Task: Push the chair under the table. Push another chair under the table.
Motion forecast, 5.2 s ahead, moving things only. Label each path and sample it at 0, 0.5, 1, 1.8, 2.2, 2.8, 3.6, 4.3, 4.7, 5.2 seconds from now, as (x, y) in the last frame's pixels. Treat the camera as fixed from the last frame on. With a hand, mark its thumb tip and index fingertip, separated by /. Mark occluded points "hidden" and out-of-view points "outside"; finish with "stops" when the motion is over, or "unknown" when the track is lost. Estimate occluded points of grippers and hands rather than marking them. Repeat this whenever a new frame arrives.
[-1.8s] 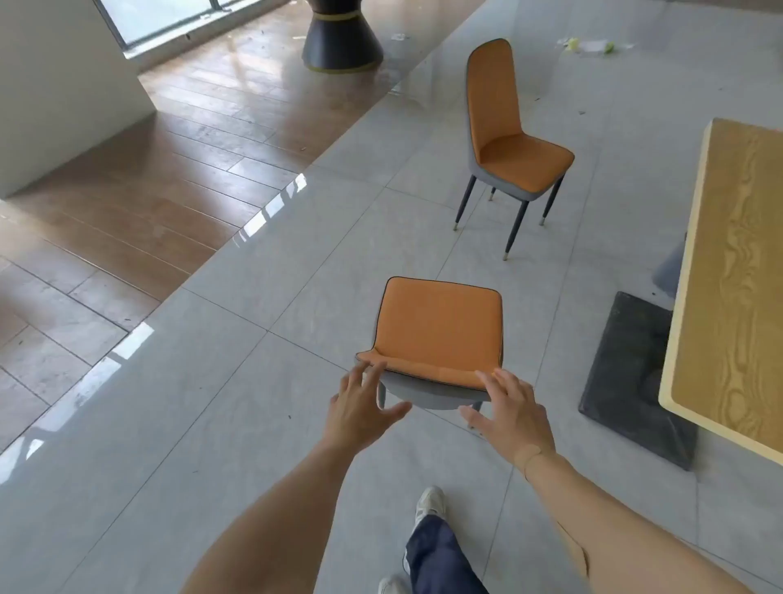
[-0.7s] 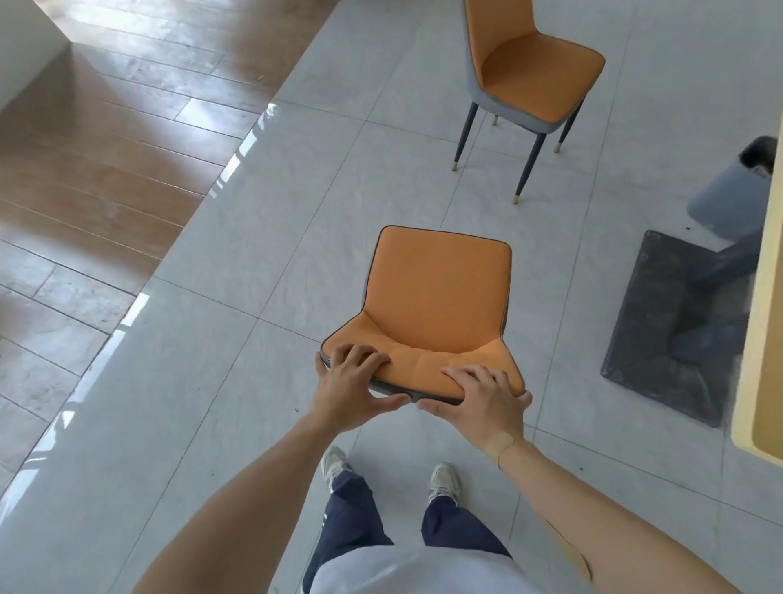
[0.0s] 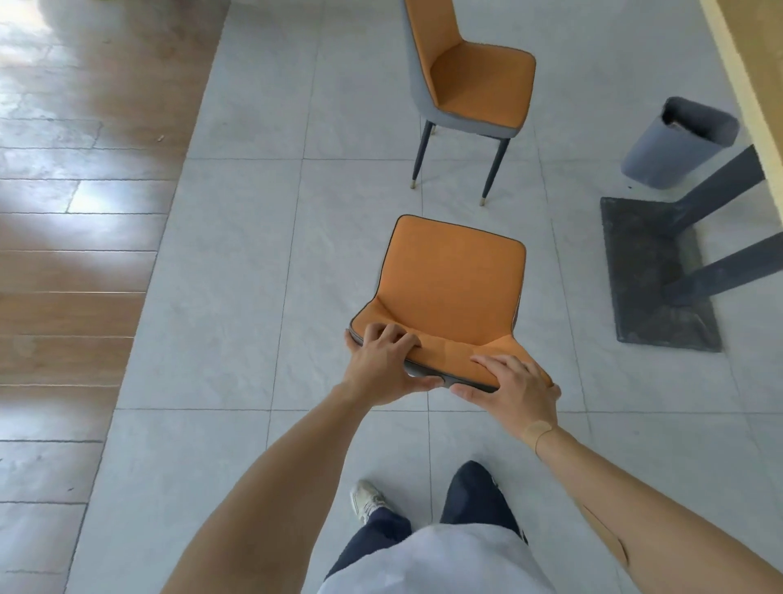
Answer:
orange chair with grey back: (448, 304) (423, 252) (406, 215) (452, 239) (547, 251) (607, 249) (595, 243) stops
left hand: (440, 381)/(415, 348) (363, 293)/(359, 267) (325, 213)/(332, 200) (359, 177)/(378, 169) (480, 182)/(491, 177) (572, 166)/(577, 164) (547, 127)/(570, 131) outside outside outside
right hand: (453, 382)/(473, 356) (373, 296)/(404, 294) (329, 217)/(364, 239) (356, 184)/(382, 217) (484, 191)/(501, 221) (578, 175)/(587, 209) (544, 158)/(561, 181) outside outside outside

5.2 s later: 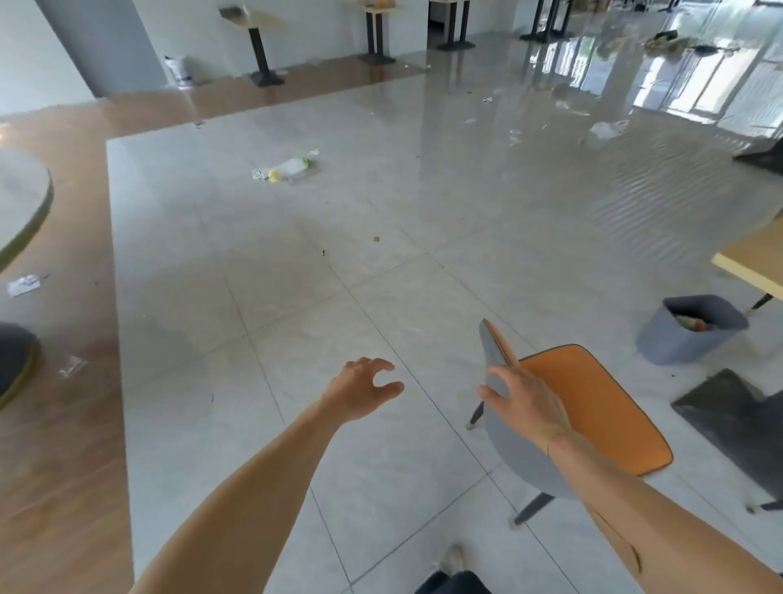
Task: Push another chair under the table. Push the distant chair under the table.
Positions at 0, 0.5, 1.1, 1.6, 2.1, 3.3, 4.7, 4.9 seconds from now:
orange chair with grey back: (569, 414) (569, 414) (556, 406) (555, 398) (594, 386) (776, 382) (693, 184) hidden
left hand: (401, 384)/(393, 368) (479, 342)/(476, 332) (497, 353)/(508, 349) (502, 350)/(515, 348) (553, 346)/(562, 345) (765, 377)/(749, 372) (620, 117)/(620, 114) (632, 110)/(630, 111)
right hand: (480, 383)/(488, 367) (534, 374)/(544, 367) (516, 372)/(537, 389) (515, 362)/(543, 392) (570, 360)/(594, 386) outside (661, 127)/(665, 128) (667, 120)/(671, 121)

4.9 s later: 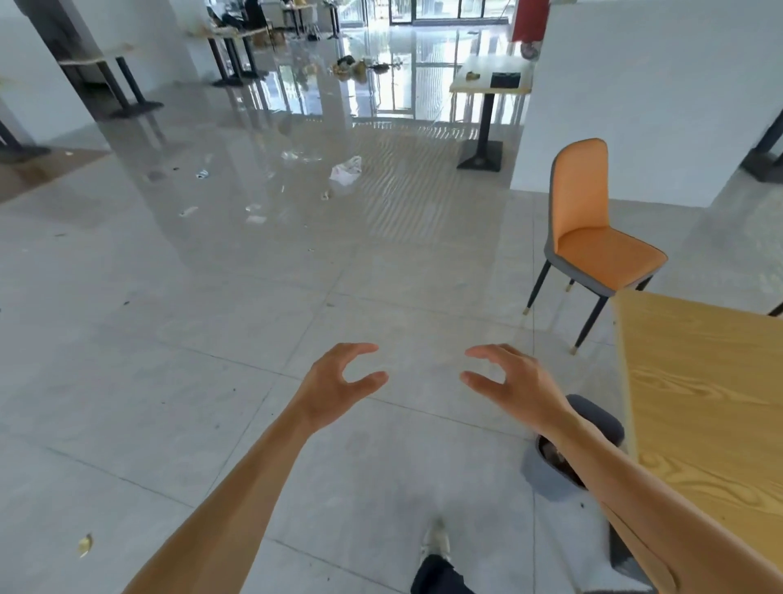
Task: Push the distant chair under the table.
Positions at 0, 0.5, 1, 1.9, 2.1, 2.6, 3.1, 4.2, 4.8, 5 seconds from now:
orange chair with grey back: (593, 240) (593, 240) (593, 240) (593, 240) (593, 240) (593, 240) (593, 240) (594, 247) (594, 256) (598, 259)
left hand: (387, 368)/(380, 343) (403, 240)/(400, 234) (407, 181)/(407, 178) (478, 134)/(478, 134) (488, 130)/(489, 130) (524, 116)/(529, 120) (577, 125)/(587, 130) (583, 141)/(595, 155) (583, 143)/(595, 156) (589, 146)/(601, 158)
right hand: (463, 366)/(464, 346) (453, 244)/(456, 238) (443, 181)/(452, 179) (503, 131)/(510, 134) (511, 129)/(520, 130) (542, 115)/(552, 118) (581, 132)/(594, 138) (571, 146)/(576, 155) (576, 149)/(581, 160) (583, 147)/(587, 162)

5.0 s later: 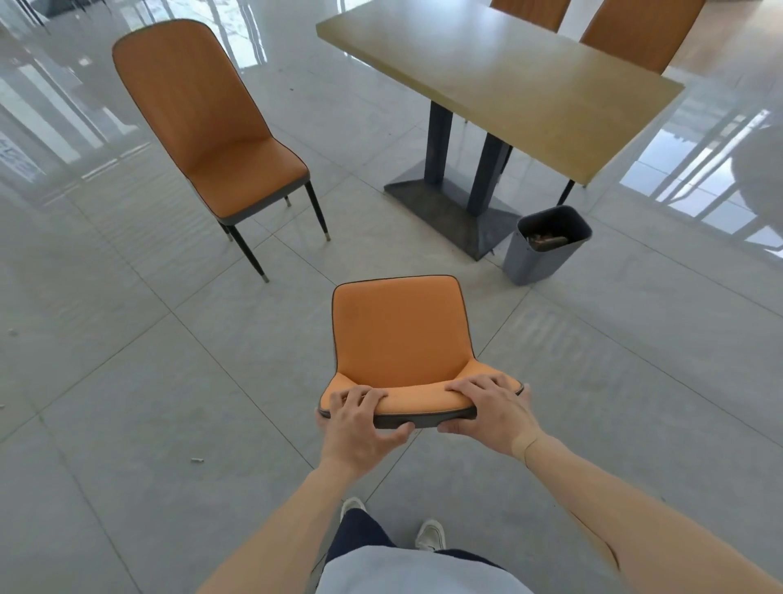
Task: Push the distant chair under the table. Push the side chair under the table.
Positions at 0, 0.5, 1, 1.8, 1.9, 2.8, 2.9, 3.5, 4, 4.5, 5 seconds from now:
orange chair with grey back: (406, 349) (397, 303) (409, 257) (423, 222) (424, 219) (425, 212) stops
left hand: (409, 422)/(385, 395) (364, 324)/(354, 306) (349, 232)/(350, 222) (360, 161)/(364, 156) (358, 156)/(364, 153) (311, 139)/(321, 136) (288, 137)/(297, 136) (102, 124)/(109, 127) outside outside outside
right hand: (436, 419)/(445, 383) (388, 320)/(409, 308) (367, 232)/(395, 235) (374, 167)/(400, 175) (372, 162)/(399, 172) (339, 151)/(356, 156) (321, 147)/(337, 151) (155, 120)/(169, 122) outside outside (17, 6)/(30, 4)

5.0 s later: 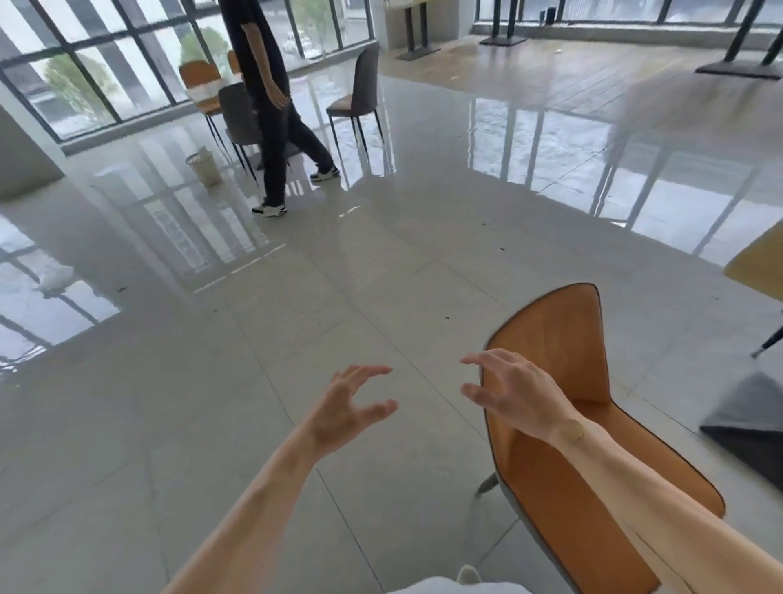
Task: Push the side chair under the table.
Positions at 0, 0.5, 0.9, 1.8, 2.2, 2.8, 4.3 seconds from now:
orange chair with grey back: (587, 447) (587, 447) (587, 447) (587, 447) (580, 453) (593, 470) (735, 486)
left hand: (399, 399)/(397, 367) (481, 293)/(493, 278) (532, 299)/(553, 299) (534, 295)/(554, 308) (543, 291)/(575, 311) (539, 309)/(567, 321) (765, 448)/(729, 418)
right hand: (466, 381)/(464, 357) (523, 303)/(537, 292) (535, 311)/(560, 317) (507, 303)/(528, 330) (516, 306)/(528, 338) (522, 328)/(536, 368) outside

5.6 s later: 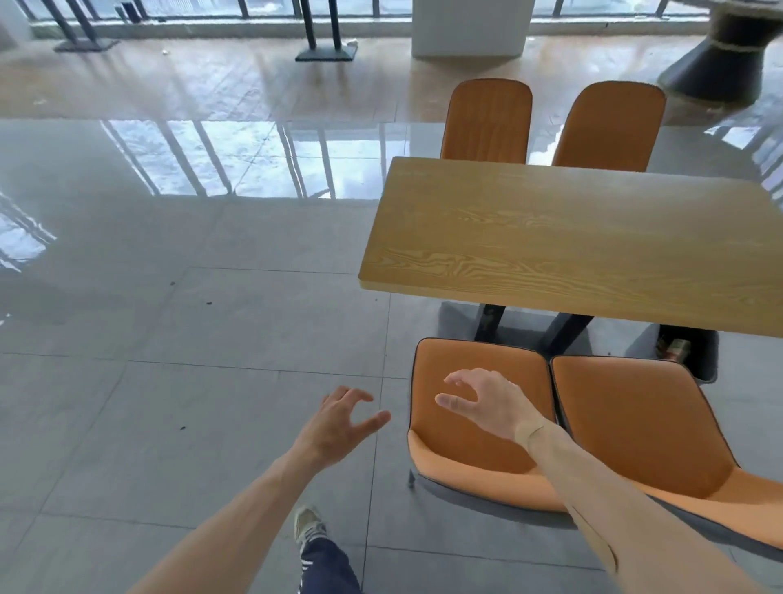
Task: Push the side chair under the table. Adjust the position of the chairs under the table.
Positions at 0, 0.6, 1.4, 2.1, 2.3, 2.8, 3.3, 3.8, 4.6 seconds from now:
left hand: (382, 408)/(368, 393) (194, 204)/(205, 197) (265, 101)/(264, 99) (295, 63)/(298, 64) (317, 56)/(321, 58) (369, 33)/(372, 39) (422, 27)/(427, 33) (484, 29)/(491, 36) (514, 73)/(527, 86)
right hand: (431, 388)/(440, 372) (261, 187)/(277, 177) (297, 96)/(305, 95) (318, 59)/(326, 62) (339, 51)/(347, 55) (388, 35)/(394, 40) (439, 28)/(445, 34) (492, 32)/(498, 40) (496, 70)/(495, 84)

